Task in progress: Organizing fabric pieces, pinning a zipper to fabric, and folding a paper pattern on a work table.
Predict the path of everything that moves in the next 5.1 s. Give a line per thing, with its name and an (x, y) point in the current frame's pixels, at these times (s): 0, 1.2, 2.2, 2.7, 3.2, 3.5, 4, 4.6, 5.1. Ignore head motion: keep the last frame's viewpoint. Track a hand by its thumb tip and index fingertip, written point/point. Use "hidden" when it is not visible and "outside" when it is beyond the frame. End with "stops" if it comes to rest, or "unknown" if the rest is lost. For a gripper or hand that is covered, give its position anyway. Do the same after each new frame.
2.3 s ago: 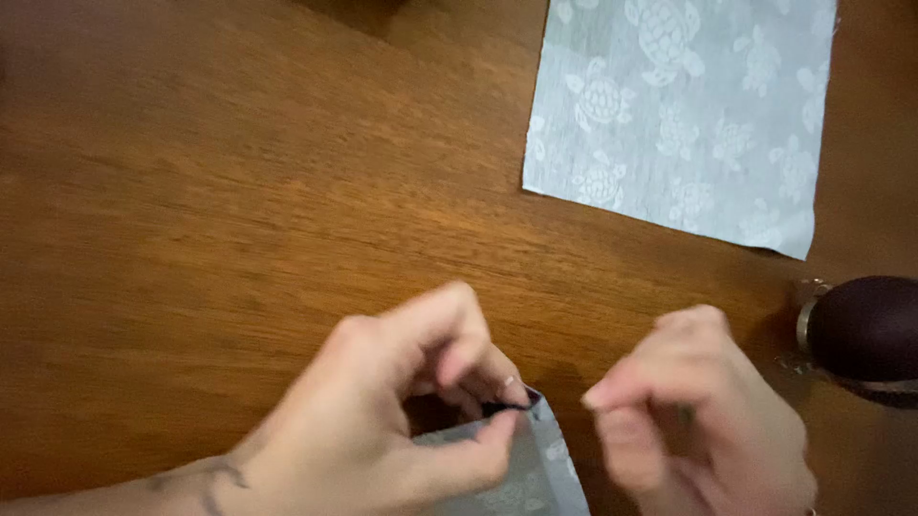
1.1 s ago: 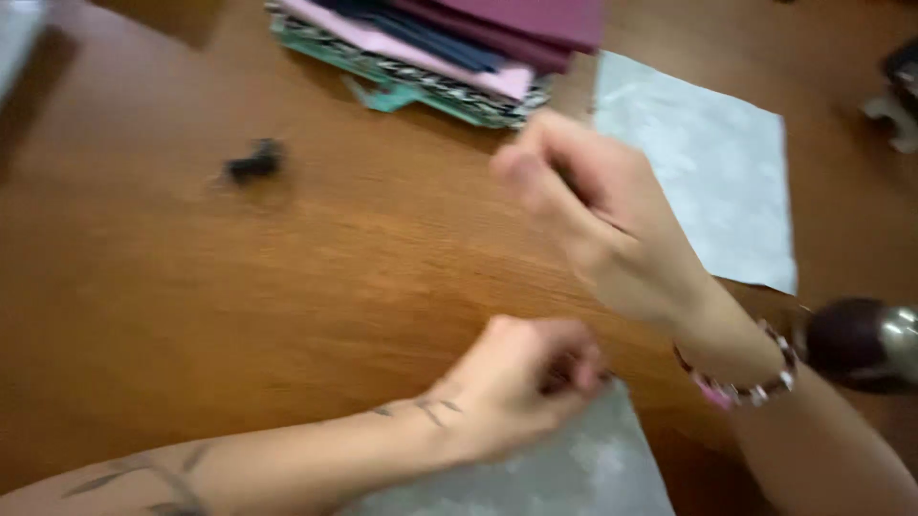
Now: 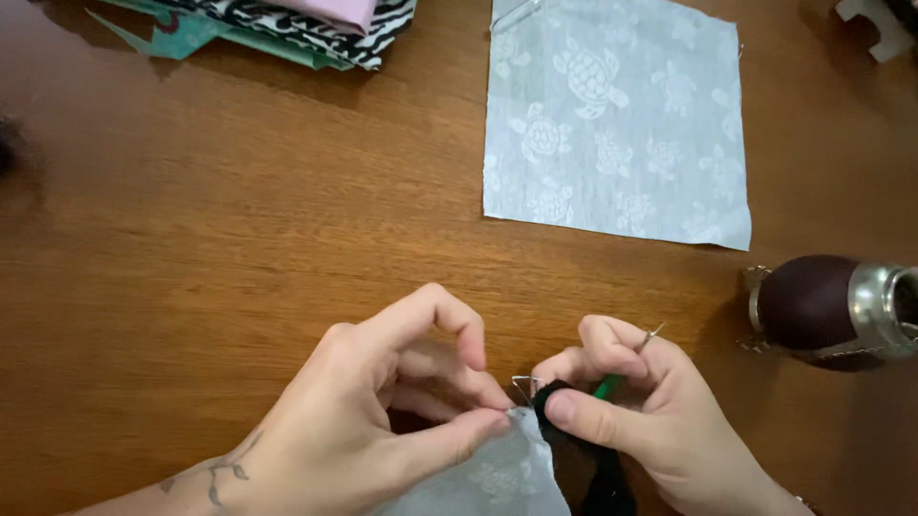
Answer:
gray turtle-print fabric square: (488, 480) (482, 457) (518, 485) (472, 488) (403, 438) (374, 413) (382, 404) (374, 412) (368, 412)
black zipper: (605, 480) (620, 489) (634, 487) (652, 499) outside (579, 473) (557, 453) (547, 456) (583, 455)
green seam ripper: (620, 373) (632, 383) (633, 385) (694, 360) (642, 404) (640, 395) (640, 427) (639, 474) (629, 472)
left hand: (502, 424)/(464, 374) (551, 505)/(482, 424) (536, 455)/(526, 470) (495, 364)/(524, 317) (527, 440)/(523, 385) (517, 419)/(510, 417) (521, 417)/(516, 420) (530, 438)/(528, 439) (520, 445)/(524, 450)
right hand: (550, 403)/(636, 388) (555, 403)/(651, 399) (569, 417)/(639, 414) (640, 374)/(671, 383) (546, 406)/(642, 419) (561, 385)/(649, 413) (588, 402)/(689, 458) (549, 404)/(541, 401) (566, 428)/(538, 435)

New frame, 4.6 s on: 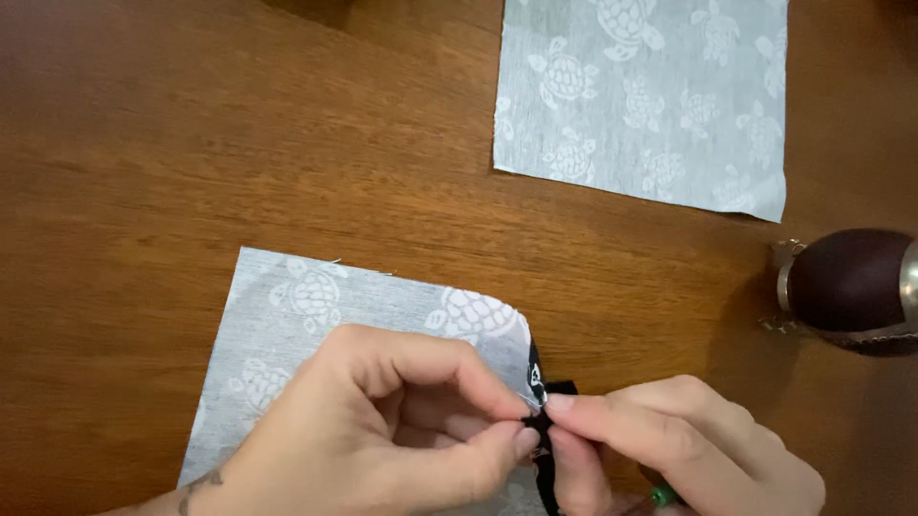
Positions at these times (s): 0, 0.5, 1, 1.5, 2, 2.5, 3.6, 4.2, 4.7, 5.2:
gray turtle-print fabric square: (351, 409) (343, 411) (346, 411) (340, 413) (343, 413) (331, 433) (317, 452) (341, 438) (339, 416) (347, 414)
black zipper: (552, 466) (593, 468) (563, 458) (552, 474) (583, 479) outside outside (607, 481) (611, 501) (659, 478)
green seam ripper: (663, 494) (648, 489) (672, 475) (641, 470) (672, 432) hidden hidden (697, 369) (681, 408) (748, 354)
left hand: (533, 443)/(531, 445) (522, 455)/(528, 461) (526, 442)/(515, 449) (517, 457)/(496, 470) (525, 402)/(494, 418) (500, 432)/(512, 418) (489, 376)/(480, 372) (499, 398)/(513, 400) (514, 423)/(493, 432) (497, 418)/(530, 426)
right hand: (556, 404)/(549, 403) (574, 431)/(542, 439) (565, 406)/(555, 380) (554, 425)/(557, 443) (607, 406)/(596, 408) (311, 254)/(333, 300) outside/(449, 121) (592, 389)/(721, 386) (569, 412)/(713, 435) (654, 355)/(762, 369)

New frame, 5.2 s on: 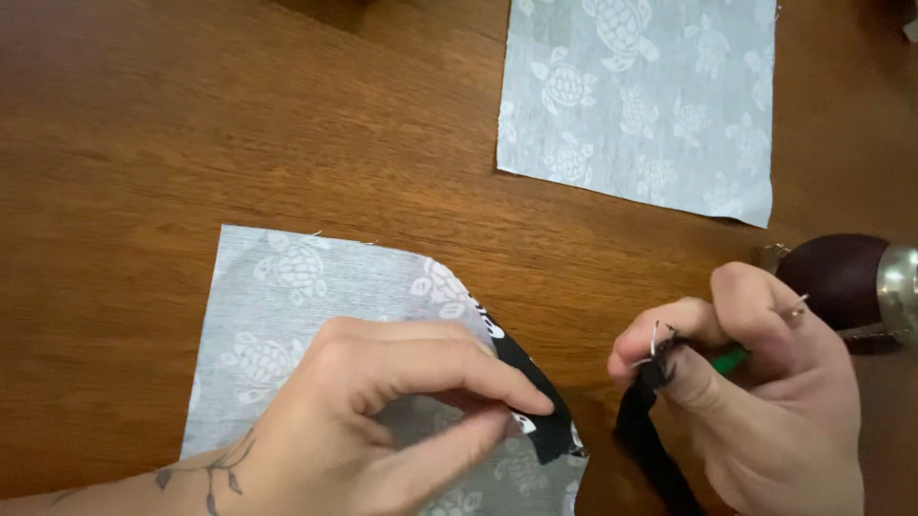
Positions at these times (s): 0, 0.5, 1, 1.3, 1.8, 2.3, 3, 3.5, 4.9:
gray turtle-print fabric square: (373, 401) (379, 405) (379, 407) (383, 412) (384, 407) (380, 411) (377, 411) (340, 410) (299, 428)
black zipper: (660, 466) (670, 466) (658, 464) (643, 432) (614, 423) stops
green seam ripper: (742, 353) (697, 346) (693, 349) (674, 341) hidden hidden hidden hidden hidden
left hand: (512, 407)/(544, 414) (547, 450)/(558, 419) (523, 414)/(561, 405) (533, 415)/(553, 399) (535, 409)/(557, 393) (534, 409)/(555, 398) (516, 468)/(519, 454) (476, 442)/(528, 409) (425, 340)/(473, 343)
right hand: (655, 354)/(755, 366) (664, 380)/(684, 351) (648, 371)/(683, 356) (591, 304)/(684, 353) (556, 424)/(553, 405) (567, 408)/(549, 412) (669, 326)/(735, 361) (132, 60)/(173, 98) (532, 351)/(622, 360)

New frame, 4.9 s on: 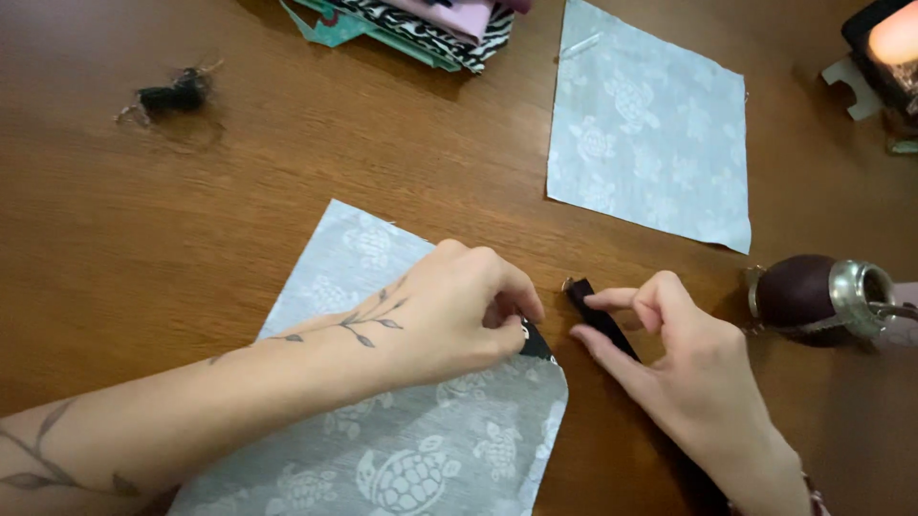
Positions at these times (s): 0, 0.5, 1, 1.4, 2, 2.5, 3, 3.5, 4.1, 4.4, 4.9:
gray turtle-print fabric square: (387, 401) (395, 391) (329, 395) (331, 406) (368, 376) (410, 384) (411, 261) stops
black zipper: (653, 409) (651, 383) (681, 358) (686, 350) (655, 299) (655, 299) (655, 299) (655, 299) (608, 328) (418, 345) (289, 302)
green seam ripper: hidden (711, 302) (746, 291) hidden hidden hidden hidden hidden (697, 227) (550, 129) (295, 9)
left hand: (508, 320)/(538, 329) (503, 333)/(526, 319) (442, 315)/(417, 301) (444, 283)/(423, 285) (500, 285)/(498, 275) (547, 404)/(558, 306) (549, 440)/(574, 324) (547, 437)/(565, 320) (606, 256)/(620, 205) (407, 234)/(425, 214) (286, 231)/(288, 248)
right hand: (581, 338)/(654, 339) (627, 295)/(716, 298) (658, 265)/(750, 290) (644, 277)/(714, 311) (611, 348)/(610, 382) (184, 77)/(178, 73) (169, 99)/outside (636, 267)/(701, 256) (614, 232)/(708, 225) (423, 219)/(515, 145) (217, 54)/(280, 11)

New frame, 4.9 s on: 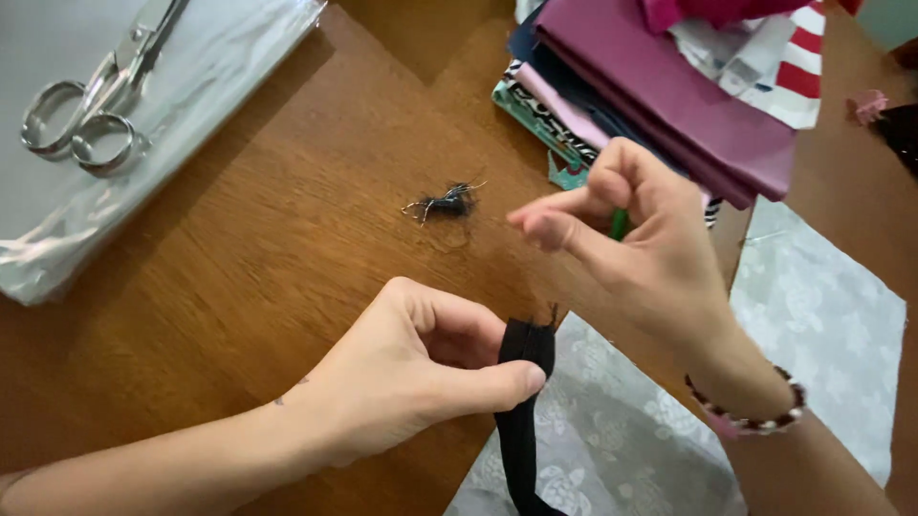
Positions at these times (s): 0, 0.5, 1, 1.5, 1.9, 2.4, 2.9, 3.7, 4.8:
black zipper: (516, 437) (534, 425) (541, 417) (539, 413) (544, 419) (553, 427) (562, 437) (541, 451) (527, 450)
green seam ripper: (621, 218) hidden hidden hidden (684, 285) (674, 320) (664, 354) (675, 362) (588, 225)
left hand: (540, 379)/(536, 393) (553, 398)/(568, 410) (556, 407)/(566, 405) (551, 409)/(580, 391) (556, 416)/(582, 395) (565, 429)/(555, 438) (566, 444)/(570, 446) (565, 434)/(559, 439) (558, 411)/(545, 409)
right hand: (531, 218)/(610, 217) (584, 349)/(562, 329) (559, 349)/(551, 341) (571, 329)/(575, 329) (591, 288)/(592, 278) (501, 184)/(569, 180) (602, 408)/(675, 365) (622, 408)/(685, 364) (512, 215)/(577, 217)

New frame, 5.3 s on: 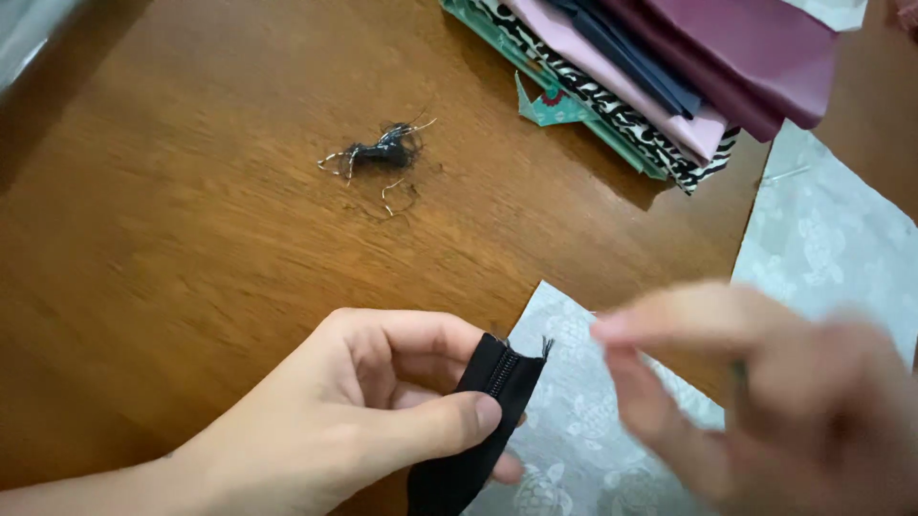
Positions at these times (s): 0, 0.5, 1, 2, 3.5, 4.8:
black zipper: (459, 459) (471, 464) (464, 469) (464, 471) outside outside
left hand: (501, 414)/(530, 404) (509, 422)/(530, 414) (514, 416)/(548, 419) (515, 422)/(548, 425) (491, 491)/(460, 496) outside
right hand: (621, 377)/(758, 379) (555, 377)/(556, 362) (564, 392)/(596, 441) (563, 393)/(555, 377) outside unknown

